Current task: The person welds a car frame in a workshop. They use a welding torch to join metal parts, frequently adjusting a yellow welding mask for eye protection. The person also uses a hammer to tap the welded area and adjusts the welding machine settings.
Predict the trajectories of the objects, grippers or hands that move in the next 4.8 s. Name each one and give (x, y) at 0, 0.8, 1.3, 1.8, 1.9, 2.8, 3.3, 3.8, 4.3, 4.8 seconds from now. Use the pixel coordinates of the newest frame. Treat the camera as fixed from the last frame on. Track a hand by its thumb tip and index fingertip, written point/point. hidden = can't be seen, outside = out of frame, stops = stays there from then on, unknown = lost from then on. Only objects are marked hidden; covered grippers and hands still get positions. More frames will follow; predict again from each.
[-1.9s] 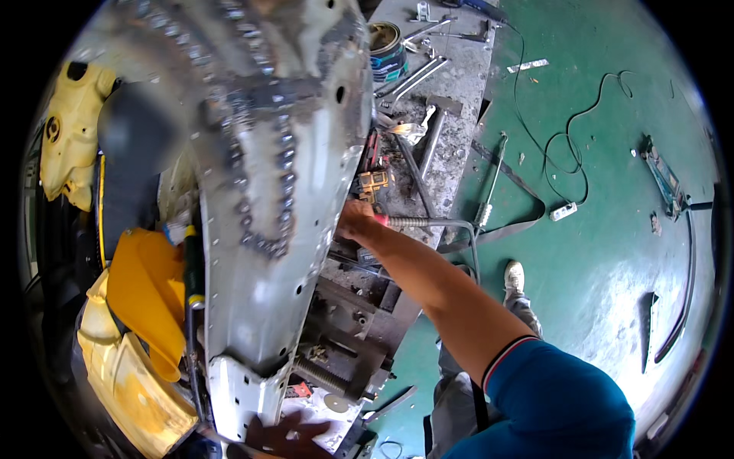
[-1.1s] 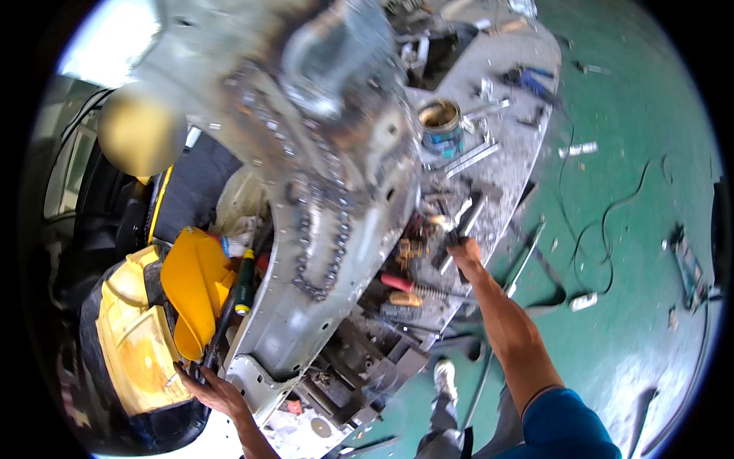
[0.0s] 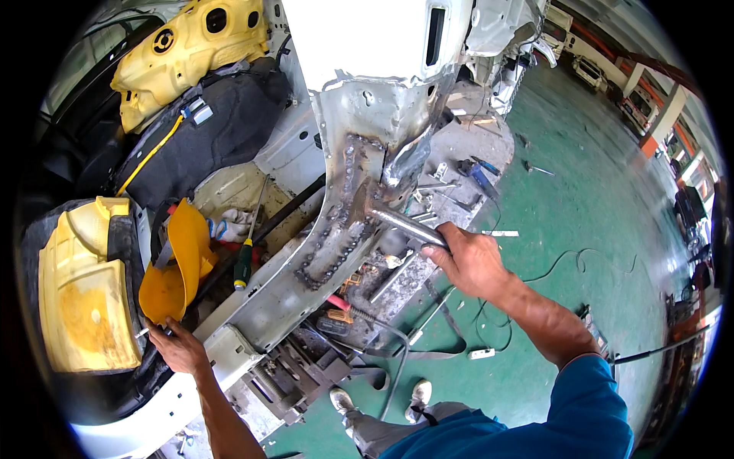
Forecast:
steel hammer: (404, 224) (400, 251) (368, 301) (403, 227) (401, 228) (408, 219) (411, 240) (418, 352) (408, 321) (388, 285)
right hand: (427, 251)/(445, 238) (424, 274)/(443, 253) (409, 294)/(431, 274) (420, 255)/(443, 250) (419, 256)/(442, 251) (425, 249)/(445, 243) (426, 269)/(443, 264) (425, 374)/(437, 375) (415, 349)/(421, 353) (388, 306)/(390, 304)

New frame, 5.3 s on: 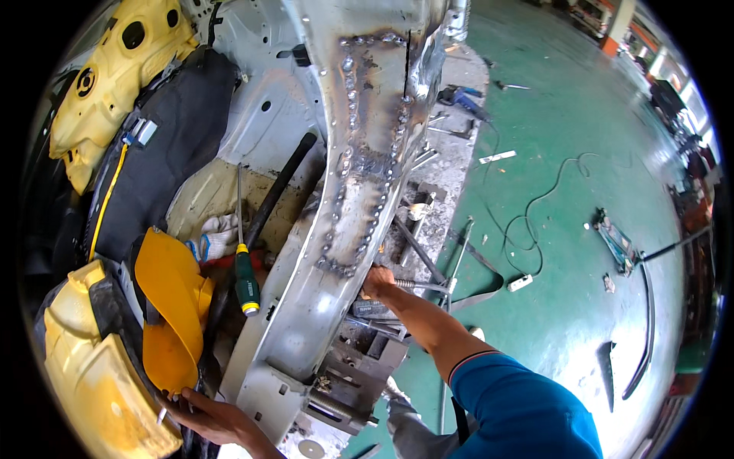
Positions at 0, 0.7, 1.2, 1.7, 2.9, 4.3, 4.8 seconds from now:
welding torch with red handle: (378, 281) (485, 387) (473, 441) (472, 448) (517, 411) (511, 421) (527, 412)
yellow welding mask: (173, 308) (169, 331) (168, 339) (168, 339) (168, 339) (168, 311) (147, 156)
cigarette: (162, 415) (165, 440) hidden hidden hidden hidden hidden
left hand: (179, 390)/(160, 394) (189, 430)/(161, 416) unknown
right hand: (361, 276)/(361, 271) (484, 404)/(494, 393) (469, 455)/(479, 448) outside/(479, 451) (504, 423)/(516, 408) (491, 428)/(517, 390) (497, 418)/(541, 371)

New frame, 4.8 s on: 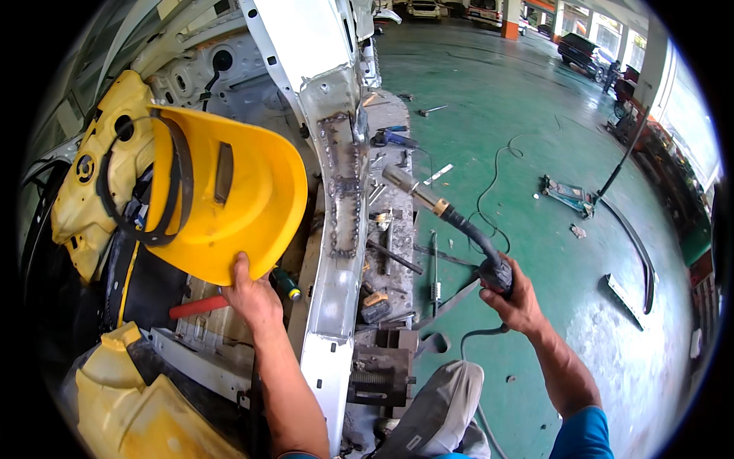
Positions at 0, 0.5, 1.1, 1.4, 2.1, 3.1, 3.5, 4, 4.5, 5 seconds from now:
welding torch with red handle: (497, 274) (467, 258) (463, 219) (457, 215) (452, 215) (261, 240) (287, 267) stops
steel hammer: (393, 257) (393, 257) (393, 257) (393, 257) (393, 257) (393, 257) (393, 257) (393, 257) (383, 255) (451, 234)
yellow welding mask: (220, 193) (208, 182) (231, 192) (236, 194) (240, 194) (167, 298) (180, 296) (223, 324) (223, 317) (218, 327)
left hand: (240, 253)/(225, 241) (221, 253)/(209, 244) (247, 264)/(234, 258) (253, 261)/(243, 255) (255, 263)/(245, 256) (200, 327)/(200, 319) (202, 328)/(205, 320) (250, 367)/(254, 361) (249, 369)/(253, 365) (236, 371)/(251, 360)
right hand: (485, 296)/(494, 254) (459, 278)/(466, 245) (454, 237)/(463, 222) (447, 231)/(457, 219) (443, 232)/(454, 221) (265, 254)/(272, 235) (276, 244)/(288, 229) (417, 290)/(425, 284) (391, 283)/(398, 286) (443, 288)/(443, 287)

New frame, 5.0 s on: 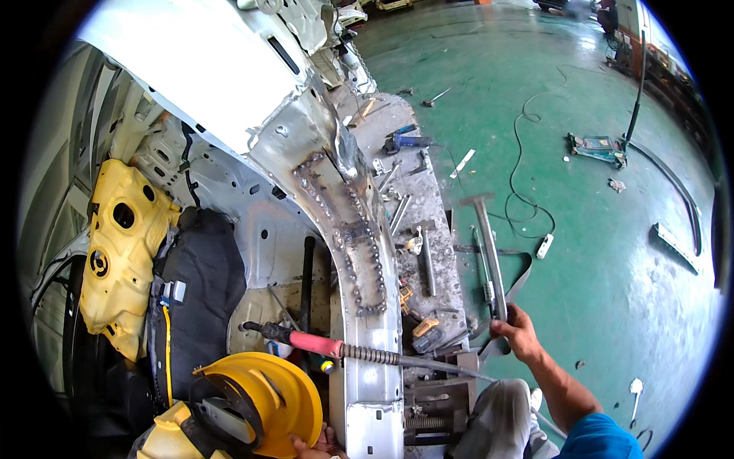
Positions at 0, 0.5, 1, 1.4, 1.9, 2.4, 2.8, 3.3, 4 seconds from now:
steel hammer: (491, 252) (404, 203) (392, 210) (378, 217) (504, 215) (553, 192) (444, 198) (388, 216) (477, 180)
left hand: (287, 439)/(300, 425) (293, 426)/(305, 415) (289, 426)/(303, 414) (291, 425)/(303, 414) stops
right hand: (494, 314)/(494, 310) (401, 267)/(404, 269) (392, 260)/(396, 275) (368, 277)/(377, 289) (451, 240)/(448, 254) (499, 221)/(485, 239) (435, 246)/(435, 265) (392, 274)/(396, 288) (442, 232)/(439, 249)

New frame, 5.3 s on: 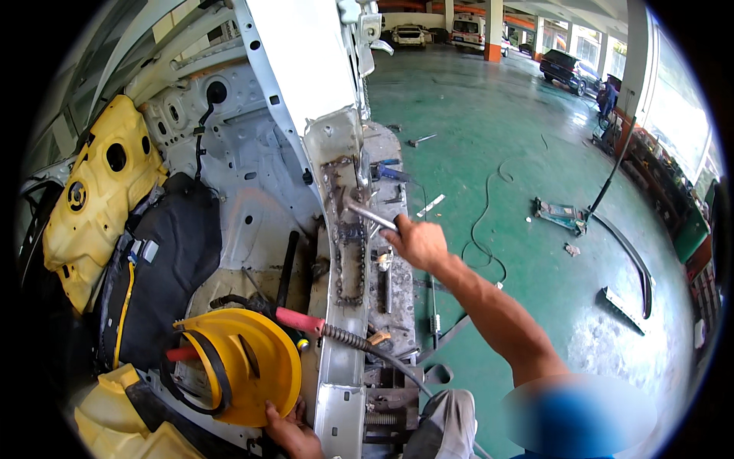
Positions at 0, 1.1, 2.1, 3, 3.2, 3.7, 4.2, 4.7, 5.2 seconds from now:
steel hammer: (373, 217) (379, 210) (382, 309) (384, 316) (384, 316) (384, 316) (384, 316) (384, 316) (376, 310)
yellow welding mask: (239, 366) (242, 364) (240, 366) (232, 370) (225, 375) (229, 369) (236, 365) stops
left hand: (262, 401)/(269, 393) (282, 406)/(275, 395) (264, 401)/(272, 395) (257, 407)/(266, 399) (244, 398)/(253, 389) (229, 405)/(249, 399) (334, 420)/(302, 399) (324, 407)/(295, 380) (344, 409)/(304, 390)
right hand: (383, 234)/(403, 230) (384, 229)/(405, 228) (382, 326)/(386, 324) outside/(510, 450) outside outside (484, 438)/(458, 404) (512, 372)/(490, 362) (382, 326)/(386, 324)

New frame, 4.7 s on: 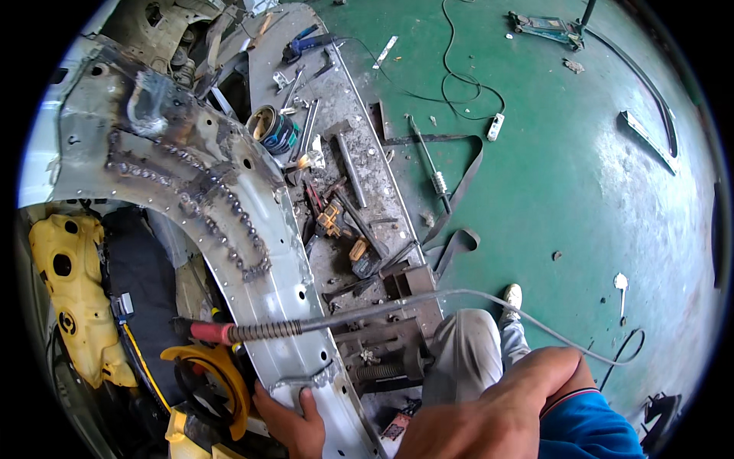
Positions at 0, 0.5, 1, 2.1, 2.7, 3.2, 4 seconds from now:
steel hammer: (357, 219) (353, 209) (365, 93) (148, 135) (139, 137) (207, 129) (363, 230)
left hand: (301, 396)/(257, 385) (321, 394)/(274, 387) stops
right hand: outside (365, 226)/(372, 220) (373, 119)/(383, 107) (167, 135)/(188, 91) (166, 140)/(181, 96) (236, 140)/(270, 107) (352, 219)/(356, 213)

